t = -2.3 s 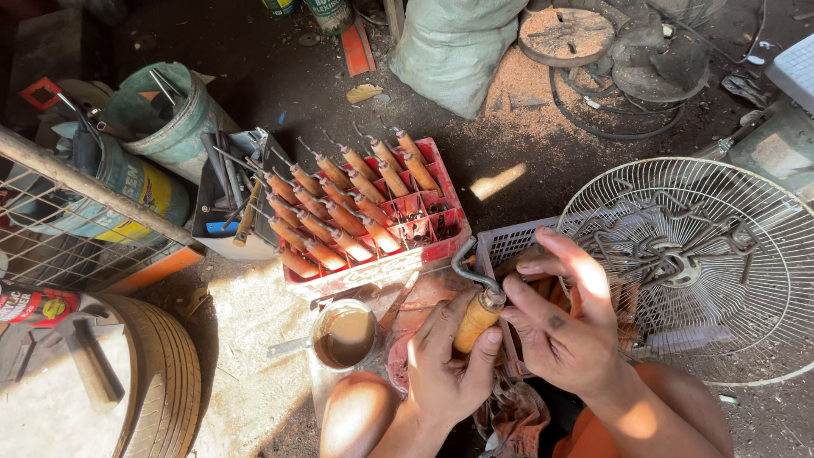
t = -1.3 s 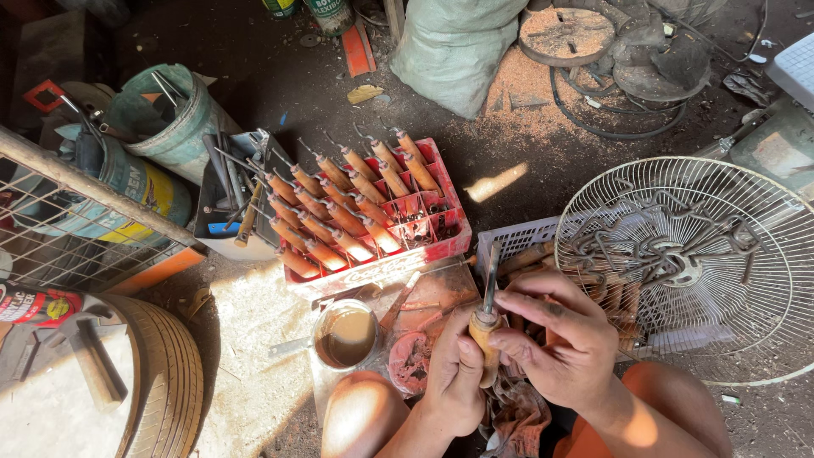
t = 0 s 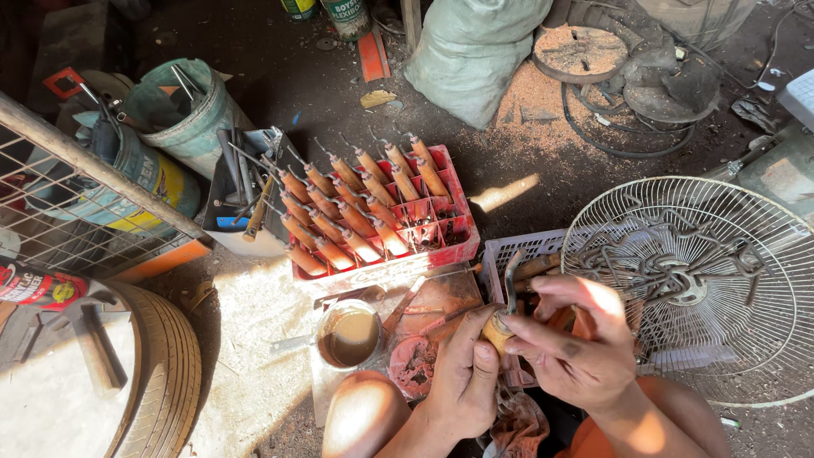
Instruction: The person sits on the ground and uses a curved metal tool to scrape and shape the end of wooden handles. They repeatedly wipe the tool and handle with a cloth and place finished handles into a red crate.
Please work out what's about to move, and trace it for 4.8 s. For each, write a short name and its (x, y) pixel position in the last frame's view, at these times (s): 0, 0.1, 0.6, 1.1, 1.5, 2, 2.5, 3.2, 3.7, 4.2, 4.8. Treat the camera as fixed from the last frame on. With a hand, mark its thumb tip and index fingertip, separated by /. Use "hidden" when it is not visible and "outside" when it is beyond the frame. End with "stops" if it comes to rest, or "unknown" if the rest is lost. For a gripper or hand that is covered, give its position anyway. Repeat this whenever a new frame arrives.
curved metal hook tool with wooden handle: (500, 324) (501, 325) (488, 318) (487, 308) (492, 315) (482, 347) (483, 336) (487, 338) (483, 337) (484, 334) (478, 331)
left hand: (489, 346)/(506, 312) (491, 343)/(502, 309) (490, 332)/(485, 293) (500, 325)/(476, 289) (479, 328)/(494, 297) (442, 340)/(515, 355) (453, 339)/(499, 333) (463, 343)/(499, 339) (465, 341)/(499, 342) (466, 334)/(497, 332) (456, 334)/(489, 332)
right hand: (503, 342)/(516, 320) (505, 342)/(524, 311) (500, 325)/(495, 308) (512, 305)/(503, 283) (500, 333)/(519, 284) (494, 351)/(493, 314) (494, 341)/(503, 310) (494, 357)/(508, 323) (498, 347)/(496, 331) (498, 338)/(493, 319) (493, 341)/(493, 312)

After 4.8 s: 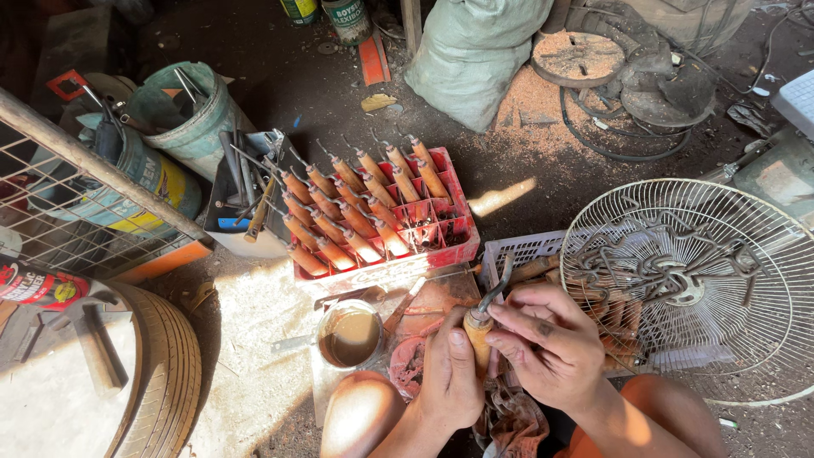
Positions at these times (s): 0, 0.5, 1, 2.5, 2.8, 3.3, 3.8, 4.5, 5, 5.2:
curved metal hook tool with wooden handle: (480, 328) (480, 327) (479, 330) (471, 317) stops
left hand: (458, 331)/(491, 330) (460, 329)/(490, 326) (457, 334)/(488, 331) (491, 330)/(464, 304) (498, 328)/(457, 301) (497, 328)/(454, 301) (504, 333)/(464, 307) (499, 340)/(474, 309) (478, 333)/(473, 304) (469, 331)/(470, 302)
right hand: (494, 338)/(495, 309) (493, 336)/(495, 313) (492, 340)/(504, 307) (499, 322)/(500, 297) (489, 317)/(486, 298) (491, 313)/(490, 291) (486, 335)/(487, 302) (506, 358)/(517, 285) (493, 323)/(495, 286) (483, 324)/(486, 294)

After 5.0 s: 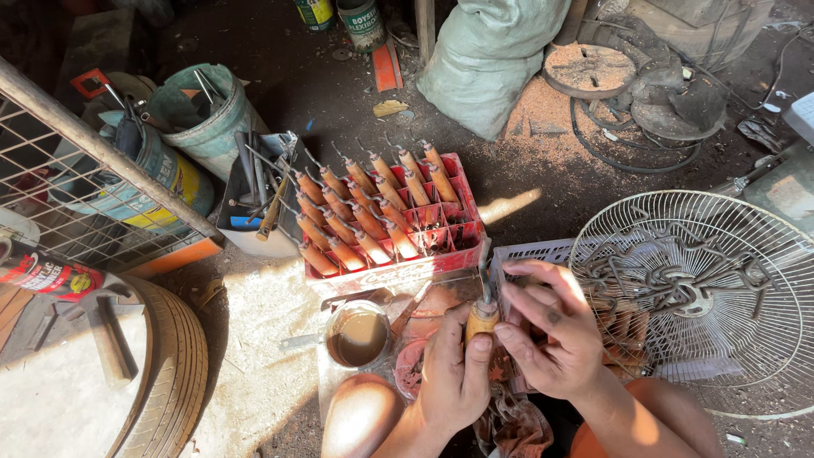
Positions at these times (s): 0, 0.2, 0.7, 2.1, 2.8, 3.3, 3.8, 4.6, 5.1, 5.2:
curved metal hook tool with wooden handle: (482, 319) (479, 319) (478, 320) (485, 330) (484, 339) (488, 320) (493, 340) stops
left hand: (486, 334)/(481, 306) (478, 333)/(478, 304) (474, 332)/(479, 305) (468, 335)/(495, 321) (454, 332)/(494, 335) (477, 334)/(488, 319) (476, 352)/(500, 342) (469, 353)/(500, 349) stops
right hand: (503, 325)/(505, 288) (493, 325)/(496, 296) (491, 329)/(496, 297) (489, 342)/(501, 301) (479, 343)/(519, 296) (487, 340)/(478, 287) (488, 362)/(483, 291) (499, 367)/(513, 321) (503, 370)/(523, 318) (502, 369)/(513, 336)

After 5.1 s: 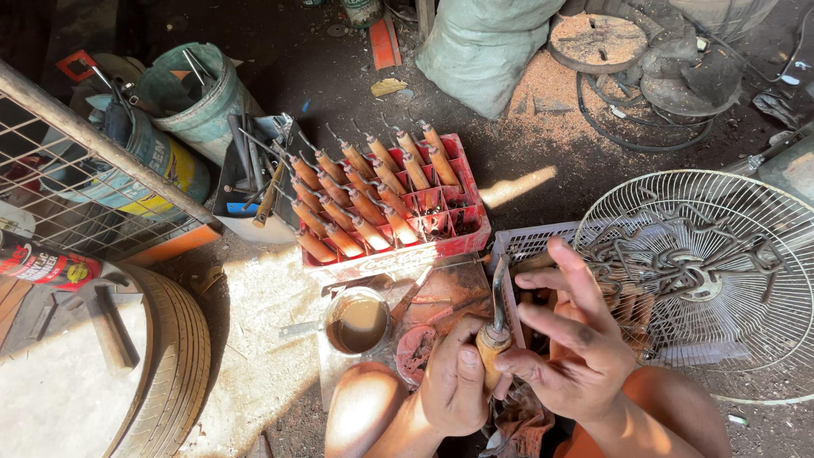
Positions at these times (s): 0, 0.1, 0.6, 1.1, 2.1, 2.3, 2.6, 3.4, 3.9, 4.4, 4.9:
curved metal hook tool with wooden handle: (493, 342) (493, 342) (491, 336) (490, 335) (409, 168) (409, 181) (408, 195) (408, 195) (406, 197) (425, 200) (425, 200)
left hand: (472, 350)/(505, 343) (472, 349)/(505, 344) (478, 344)/(499, 334) (483, 341)/(495, 330) (412, 157)/(397, 156) (409, 172)/(391, 167) (407, 188)/(390, 184) (411, 188)/(395, 196) (406, 190)/(395, 197) (543, 262)/(538, 265) (526, 311)/(520, 309)
right hand: (504, 369)/(525, 315) (503, 367)/(515, 334) (498, 355)/(488, 326) (494, 347)/(495, 312) (668, 315)/(633, 316) (656, 331)/(653, 311) (665, 345)/(646, 320) (645, 323)/(641, 309) (602, 285)/(602, 282) (577, 263)/(580, 270) (632, 235)/(628, 235)

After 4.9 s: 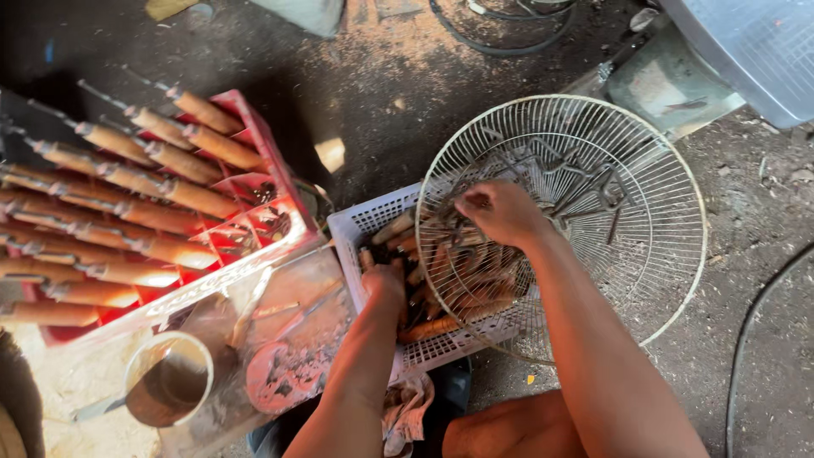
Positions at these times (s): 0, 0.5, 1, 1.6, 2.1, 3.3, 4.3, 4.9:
wooden handle with metal collar: hidden (403, 284) (238, 307) (168, 420) (167, 426) (163, 434) (165, 432) (170, 433)
bare curved metal hook blade: hidden (519, 205) (478, 245) (398, 316) (346, 362) (343, 373) (330, 386) (337, 375)
left hand: (398, 277)/(394, 274) (411, 268)/(408, 252) (215, 363)/(227, 351) outside/(155, 419) outside/(153, 421) outside/(147, 427) outside/(151, 426) outside/(153, 428)
right hand: (460, 202)/(461, 199) (518, 223)/(522, 195) (476, 261)/(478, 253) (360, 364)/(352, 353) (363, 368)/(354, 350) (350, 380)/(357, 371) (321, 398)/(330, 392) (338, 379)/(347, 380)

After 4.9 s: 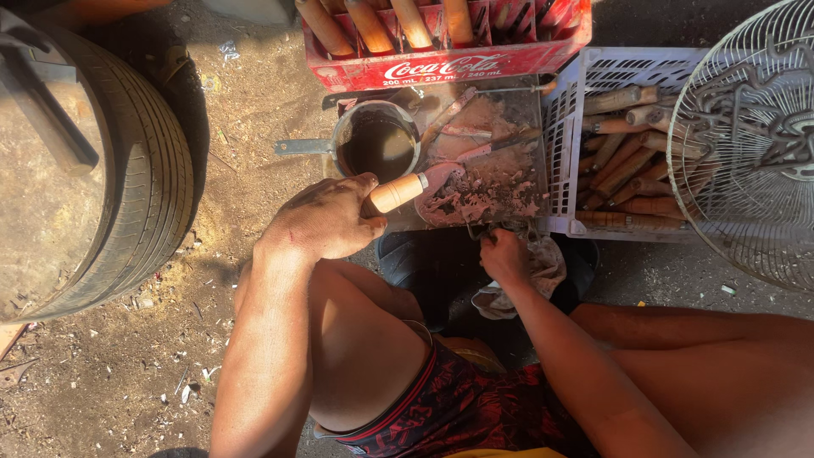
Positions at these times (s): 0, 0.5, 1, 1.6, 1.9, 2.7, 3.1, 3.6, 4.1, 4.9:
wooden handle with metal collar: (394, 195) (397, 192) (394, 193) (425, 150) (533, 127) (544, 115) (554, 120) (578, 137) (534, 127) (603, 152)
bare curved metal hook blade: (481, 232) (499, 230) (497, 234) (568, 151) (651, 103) (679, 61) (678, 73) (653, 120) outside (747, 100)
left hand: (381, 224)/(372, 186) (381, 224)/(374, 181) (380, 224)/(373, 183) (424, 178)/(412, 148) (521, 155)/(525, 95) (541, 145)/(536, 101) (552, 150)/(545, 112) (580, 158)/(575, 122) (537, 150)/(522, 135) (605, 168)/(597, 132)
right hand: (484, 234)/(486, 240) (499, 230)/(505, 228) (516, 243)/(511, 231) (604, 164)/(583, 186) (710, 91)/(688, 146) (738, 59)/(722, 90) (726, 102)/(727, 85) (665, 141)/(676, 136) outside outside/(801, 130)

